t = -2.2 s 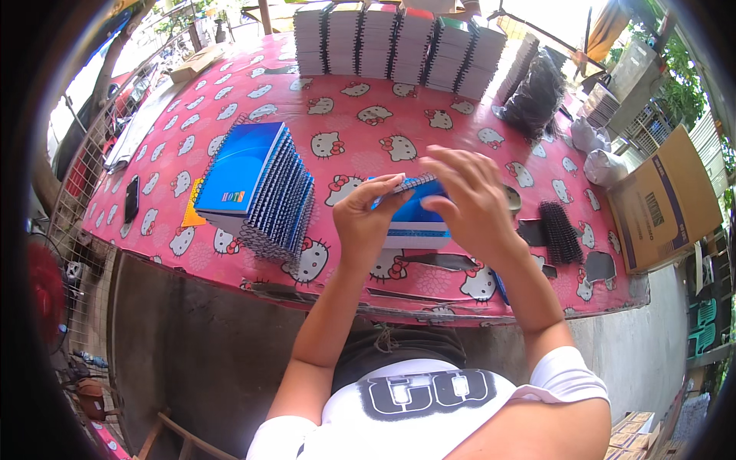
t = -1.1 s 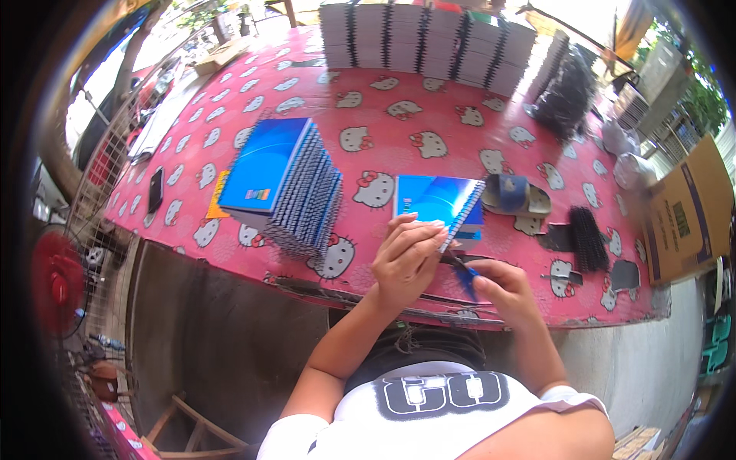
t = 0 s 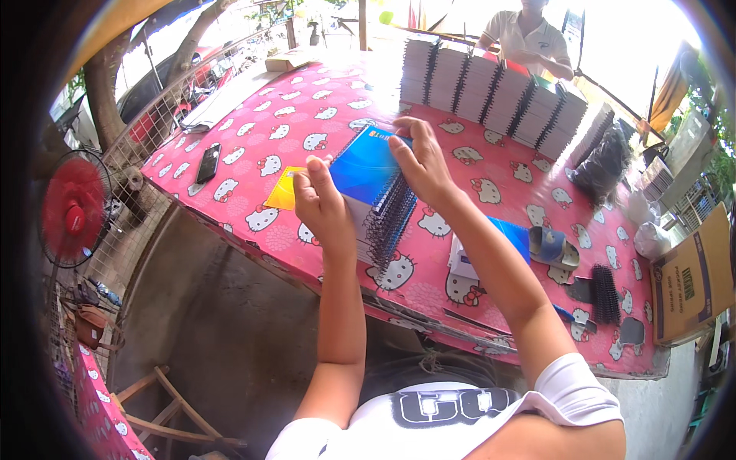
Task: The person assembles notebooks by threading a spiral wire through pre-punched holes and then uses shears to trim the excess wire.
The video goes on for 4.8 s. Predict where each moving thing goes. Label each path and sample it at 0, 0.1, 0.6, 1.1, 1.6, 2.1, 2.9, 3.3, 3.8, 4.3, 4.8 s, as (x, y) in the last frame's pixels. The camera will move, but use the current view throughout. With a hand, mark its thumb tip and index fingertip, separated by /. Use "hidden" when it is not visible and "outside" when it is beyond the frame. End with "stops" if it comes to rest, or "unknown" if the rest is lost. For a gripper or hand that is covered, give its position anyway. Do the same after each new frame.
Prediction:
blue notebook: (504, 240) (504, 240) (504, 240) (502, 237) (522, 236) (514, 229) (533, 231) (534, 233) (526, 233) (525, 234) (531, 236)
black spiral wire coil: hidden hidden hidden hidden hidden hidden (559, 254) (555, 253) (542, 245) (535, 241) (536, 248)
left hand: (309, 159)/(321, 163) (287, 178)/(293, 172) (437, 263)/(431, 230) (443, 231)/(441, 216) (483, 231)/(490, 200) (510, 230)/(509, 216) (517, 237)/(512, 224) (521, 239)/(513, 227) (511, 238)/(510, 225) (511, 239)/(510, 226) (511, 243)/(510, 231)
right hand: (392, 149)/(401, 124) (416, 171)/(425, 137) (466, 257)/(458, 249) (477, 245)/(470, 237) (521, 242)/(536, 217) (516, 249)/(531, 230) (544, 252)/(548, 240) (533, 247)/(530, 235) (525, 241)/(532, 229) (521, 241)/(528, 229) (531, 237)/(531, 232)

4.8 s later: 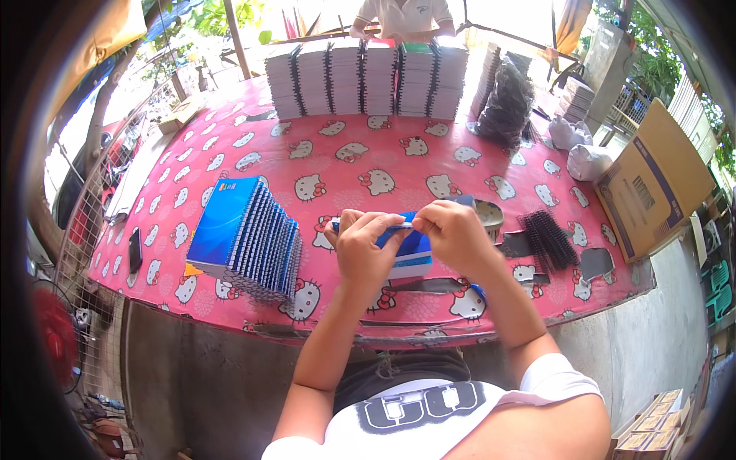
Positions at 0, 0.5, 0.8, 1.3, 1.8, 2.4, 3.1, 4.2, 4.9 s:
blue slide sandal: (477, 214) (483, 176) (491, 177) (455, 205) (441, 215) hidden hidden (455, 174) (468, 213)
black spiral wire coil: (437, 228) (450, 225) (444, 224) (430, 216) (416, 216) (418, 217) (412, 218) (404, 211) (400, 210)
left hand: (406, 233)/(400, 221) (413, 227)/(399, 211) (414, 228)/(397, 217) (409, 222)/(389, 214) (407, 223)/(389, 213) (407, 223)/(388, 214) (405, 225)/(388, 215) (386, 217)/(370, 199) (376, 214)/(369, 208)
right hand: (427, 218)/(426, 212) (480, 194)/(483, 176) (462, 201)/(450, 173) (476, 205)/(476, 186) (429, 217)/(436, 209) (425, 224)/(427, 211) (432, 220)/(428, 215) (444, 196)/(428, 171) (481, 237)/(491, 211)

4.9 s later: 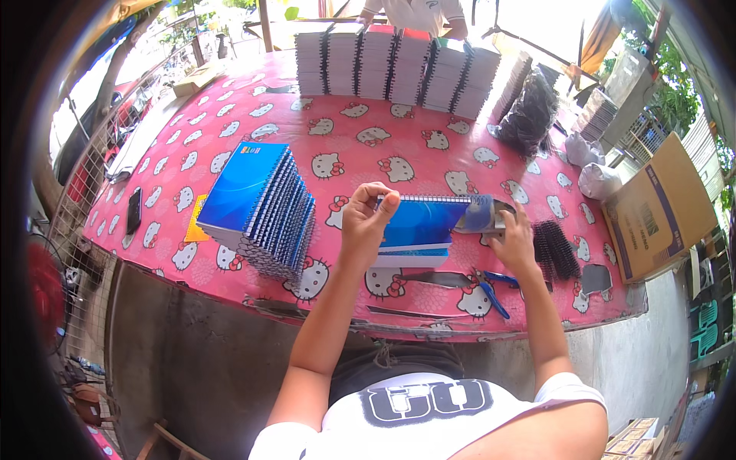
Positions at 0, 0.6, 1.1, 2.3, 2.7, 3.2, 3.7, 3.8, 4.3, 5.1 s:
blue notebook: (420, 221) (408, 228) (416, 236) (240, 185) stops
blue notebook: (412, 251) (412, 251) (412, 251) (412, 251) (408, 227) (410, 221) (409, 224) (423, 218) (422, 221) (428, 223)
blue-handled cutting pliers: (490, 287) (455, 282) (431, 289) (480, 289) stops
black spiral wire coil: (425, 199) (430, 232) (432, 236) hidden hidden hidden hidden hidden hidden hidden
black spiral wire coil: hidden hidden hidden hidden hidden hidden hidden hidden (551, 236) (484, 228)
left hand: (401, 200)/(394, 193) (422, 260)/(418, 251) (412, 253)/(409, 248) (298, 264)/(318, 263) (349, 228)/(361, 240) (394, 211)/(385, 182) (393, 216)/(403, 185) (411, 215)/(416, 192) (433, 219)/(431, 212) (433, 224)/(432, 213)
right hand: (493, 239)/(505, 214) (450, 298)/(460, 268) (438, 287)/(435, 276) (389, 251)/(377, 244) (391, 249)/(376, 242) (435, 231)/(433, 203) (431, 232)/(439, 217) (430, 237)/(439, 219) (547, 240)/(550, 236) (465, 229)/(464, 219)

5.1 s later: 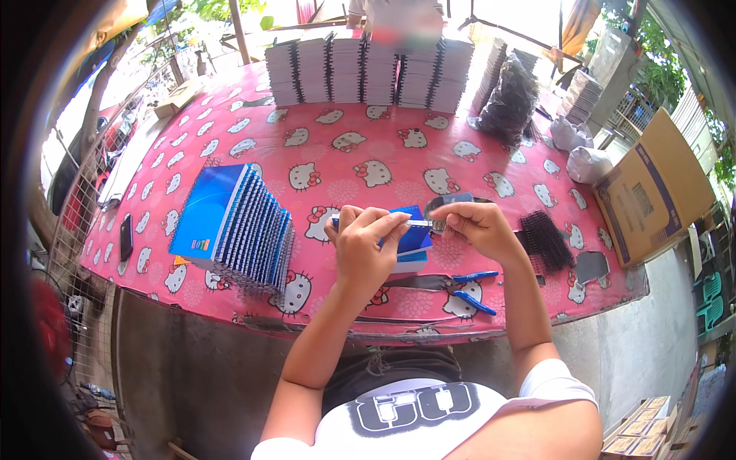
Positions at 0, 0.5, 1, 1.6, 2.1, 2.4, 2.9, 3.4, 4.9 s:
blue notebook: (397, 230) (385, 231) (389, 230) (401, 230) (400, 232) (395, 232) (385, 221) (384, 232) (208, 208)
blue slide sandal: (458, 209) (458, 209) (458, 209) (511, 175) (448, 184) (409, 174) (468, 218) stops
blue-handled cutting pliers: (467, 289) (467, 289) (467, 289) (467, 289) (467, 289) (467, 289) (467, 289) (436, 279) (480, 280)
black spiral wire coil: (460, 228) (434, 224) (429, 225) (448, 224) (417, 215) (403, 212) (395, 203) (404, 231) hidden
left hand: (406, 228)/(404, 217) (405, 229)/(404, 219) (404, 231)/(403, 221) (421, 228)/(407, 210) (393, 218)/(377, 197) (371, 218)/(360, 193) (381, 220)/(375, 209) (398, 264)/(394, 252) (156, 249)/(159, 234)
right hand: (440, 230)/(438, 220) (414, 232)/(426, 213) (421, 226)/(423, 222) (483, 202)/(481, 181) (452, 195)/(441, 178) (433, 191)/(423, 171) (488, 241)/(495, 214) (436, 297)/(441, 264) (262, 182)/(256, 154)

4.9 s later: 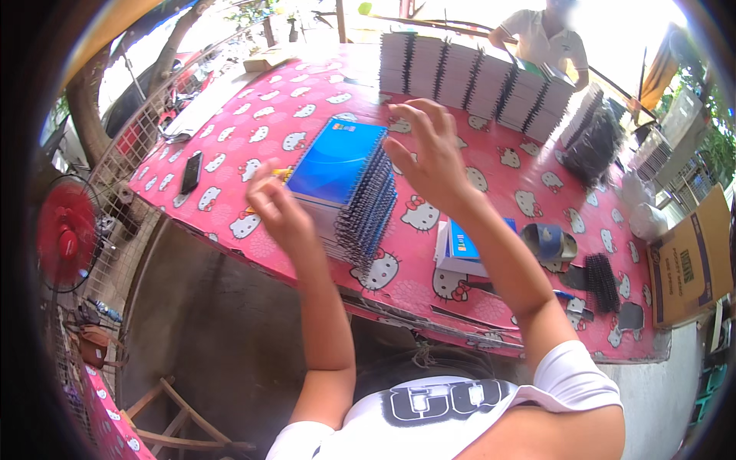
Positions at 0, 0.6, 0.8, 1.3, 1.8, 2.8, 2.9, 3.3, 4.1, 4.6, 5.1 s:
blue notebook: (471, 242) (471, 242) (484, 236) (501, 233) (500, 233) (513, 235) stops
black spiral wire coil: hidden hidden hidden hidden hidden (566, 244) (555, 240) (548, 233) (538, 236) (534, 234) (534, 244)
left hand: (259, 185)/(261, 172) (446, 250)/(431, 211) (437, 236)/(427, 206) (465, 223)/(461, 187) (502, 237)/(497, 221) (511, 232)/(506, 223) (514, 232)/(508, 222) (514, 233)/(506, 223) (505, 232)/(507, 220) (506, 233)/(508, 221) (502, 237)/(504, 224)
right hand: (394, 155)/(392, 127) (466, 262)/(452, 252) (468, 257)/(453, 250) (515, 235)/(532, 206) (490, 251)/(505, 231) (565, 246)/(566, 235) (541, 245)/(544, 231) (533, 236)/(538, 225) (524, 238)/(530, 226) (516, 235)/(524, 226) (548, 227)/(550, 218)

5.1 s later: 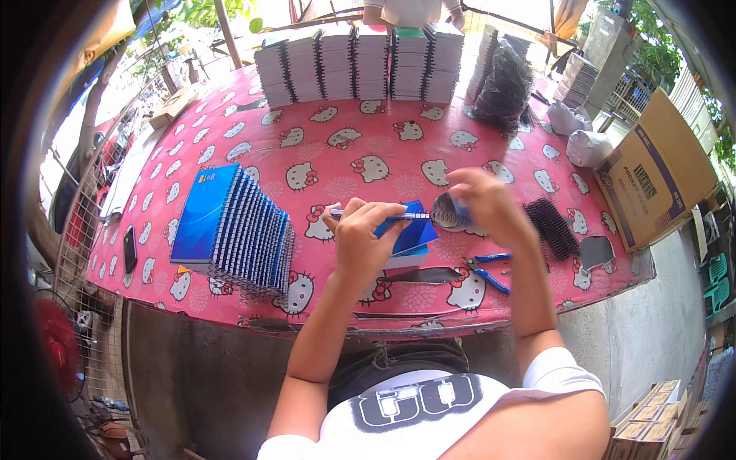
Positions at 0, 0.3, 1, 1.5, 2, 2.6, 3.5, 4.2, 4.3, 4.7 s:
blue notebook: (396, 228) (405, 224) (403, 227) (399, 228) (384, 219) (391, 228) (206, 204) (201, 209) stops
blue notebook: (408, 252) (408, 252) (408, 252) (408, 252) (408, 252) (408, 252) (403, 229) (389, 225) stops
blue slide sandal: (462, 212) (463, 182) (425, 179) (415, 173) (469, 200) stops
blue-handled cutting pliers: (485, 268) (485, 268) (485, 268) (485, 268) (485, 268) (429, 268) (482, 264) stops
black spiral wire coil: (444, 219) (452, 220) (433, 212) (403, 204) (398, 201) (410, 223) hidden hidden hidden hidden
left hand: (405, 222)/(401, 208) (416, 223)/(409, 208) (397, 211)/(382, 189) (369, 215)/(358, 191) (392, 226)/(383, 213) (400, 253)/(396, 248) (173, 220)/(168, 217) (400, 218)/(401, 210) (403, 217)/(404, 209) (413, 218)/(405, 208)
right hand: (460, 194)/(461, 183) (486, 208)/(490, 191) (450, 185)/(443, 168) (427, 183)/(420, 161) (484, 249)/(492, 219) (423, 281)/(429, 254) (429, 205)/(440, 194) (490, 212)/(503, 201) (518, 218)/(530, 212) (498, 200)/(491, 190)

